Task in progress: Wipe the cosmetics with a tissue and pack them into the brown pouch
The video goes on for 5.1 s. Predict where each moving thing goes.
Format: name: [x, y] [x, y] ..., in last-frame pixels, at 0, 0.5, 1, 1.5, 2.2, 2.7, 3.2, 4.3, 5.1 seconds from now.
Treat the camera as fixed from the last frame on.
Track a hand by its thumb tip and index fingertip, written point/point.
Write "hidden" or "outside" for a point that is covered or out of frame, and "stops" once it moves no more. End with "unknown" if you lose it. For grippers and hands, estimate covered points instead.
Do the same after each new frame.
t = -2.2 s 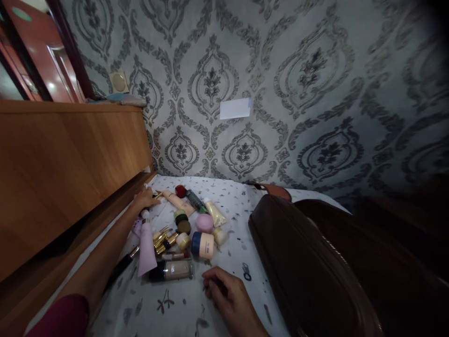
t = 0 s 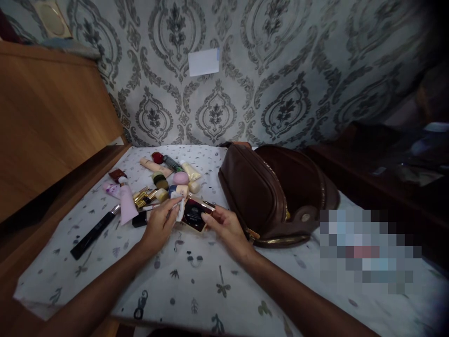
white tissue: [180, 210] [182, 212] [184, 211] [187, 209] [203, 218] [198, 236] [197, 235] [174, 225] [187, 234]
left hand: [178, 207]/[185, 199] [180, 209]/[186, 200] [180, 212]/[189, 202] [181, 215]/[195, 208] [193, 229]/[205, 233] [186, 242]/[198, 252] [185, 241]/[197, 247] [164, 232]/[177, 224] [177, 245]/[193, 239]
right hand: [200, 215]/[203, 219] [208, 206]/[203, 211] [201, 217]/[196, 208] [200, 222]/[195, 208] [206, 222]/[196, 209] [200, 217]/[195, 210] [204, 211]/[195, 210] stops

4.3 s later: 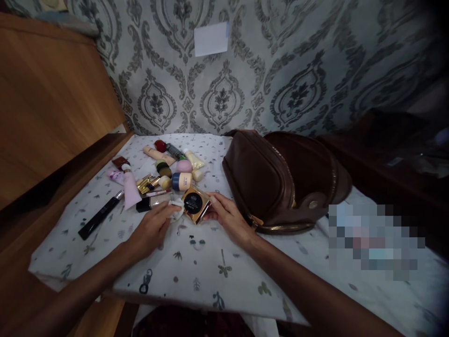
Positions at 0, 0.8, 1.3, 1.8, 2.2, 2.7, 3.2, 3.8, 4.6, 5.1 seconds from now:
white tissue: [177, 211] [190, 218] [194, 209] [195, 200] [188, 181] [193, 192] [181, 192] [189, 190] [192, 181] [213, 201]
square gold and black compact: [194, 203] [194, 202] [197, 202] [201, 208] [196, 205] [196, 214] [199, 209] [207, 200] [203, 199] [207, 190]
left hand: [168, 216]/[181, 210] [180, 229]/[196, 223] [186, 219]/[200, 211] [189, 205]/[202, 197] [184, 189]/[194, 183] [187, 197]/[199, 191] [180, 191]/[192, 188] [196, 203]/[196, 183] [192, 194]/[203, 181] [204, 214]/[219, 211]
right hand: [209, 196]/[199, 197] [208, 196]/[200, 198] [209, 197]/[202, 197] [210, 197]/[201, 199] [209, 199]/[201, 199] [201, 205]/[201, 201] [209, 203]/[206, 193] [215, 200]/[217, 189] [213, 199]/[210, 190] [219, 191]/[212, 193]

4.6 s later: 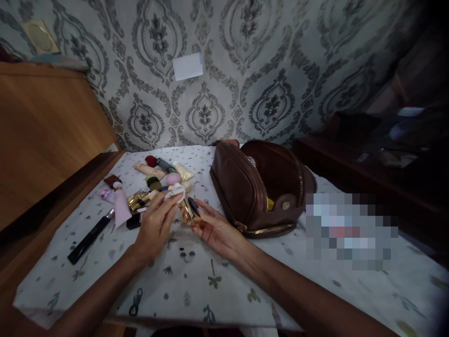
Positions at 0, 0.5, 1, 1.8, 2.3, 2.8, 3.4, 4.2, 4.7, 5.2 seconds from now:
white tissue: [175, 194] [195, 211] [214, 226] [205, 215] [182, 195] [181, 204] [193, 218] [192, 208] [187, 220] [170, 200]
square gold and black compact: [189, 210] [192, 201] [195, 201] [199, 203] [200, 211] [200, 205] [195, 205] [195, 221] [200, 206] [193, 219]
left hand: [176, 206]/[185, 193] [187, 224]/[201, 220] [204, 238]/[212, 236] [193, 228]/[210, 219] [179, 208]/[190, 195] [177, 218]/[188, 205] [182, 233]/[203, 220] [182, 224]/[202, 208] [178, 234]/[198, 221] [166, 209]/[179, 199]
right hand: [197, 209]/[196, 200] [202, 201]/[197, 204] unknown

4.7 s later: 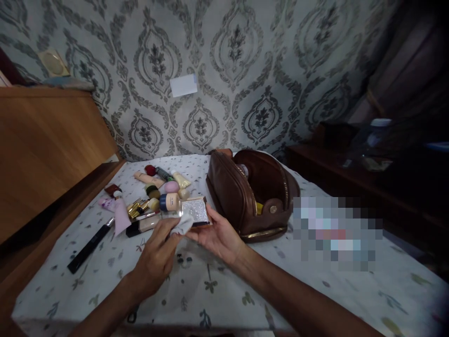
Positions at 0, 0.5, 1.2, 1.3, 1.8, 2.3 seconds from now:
white tissue: [182, 225] [167, 207] [185, 231] [186, 226] [199, 220] [194, 223]
square gold and black compact: [196, 212] [189, 224] [198, 219] [199, 217] [206, 212] [205, 211]
left hand: [174, 238]/[193, 225] [163, 214]/[175, 205] [184, 214]/[189, 199] [186, 216]/[192, 198] [190, 237]/[207, 221] [185, 241]/[203, 225]
right hand: [203, 203]/[189, 205] [195, 213]/[189, 213] [199, 209]/[193, 215] [199, 209]/[194, 214] [215, 196]/[200, 205] [210, 201]/[200, 201]

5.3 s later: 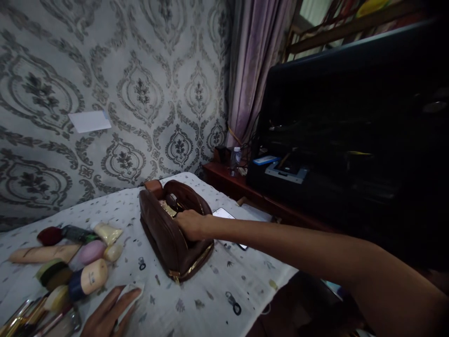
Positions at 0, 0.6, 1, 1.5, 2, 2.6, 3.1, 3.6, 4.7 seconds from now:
white tissue: hidden [130, 298] [129, 298] [129, 301] [91, 308] outside outside hidden [87, 252]

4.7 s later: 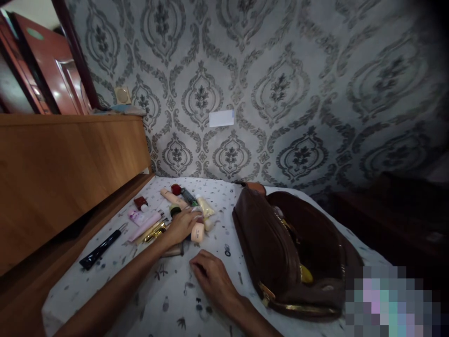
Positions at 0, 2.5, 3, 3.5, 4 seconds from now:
white tissue: [197, 213] [189, 267] [192, 242] [198, 240] [196, 245]
dark red bottle with white cap: [141, 203] [199, 251] [207, 254] stops
left hand: [196, 218]/[203, 216] [195, 245]/[196, 245] [191, 249]/[200, 243] [193, 248]/[200, 236] [194, 247]/[199, 239]
right hand: [196, 266]/[189, 270] [208, 274]/[211, 253] [215, 264]/[222, 256] [217, 262]/[217, 249] [215, 264]/[217, 255]

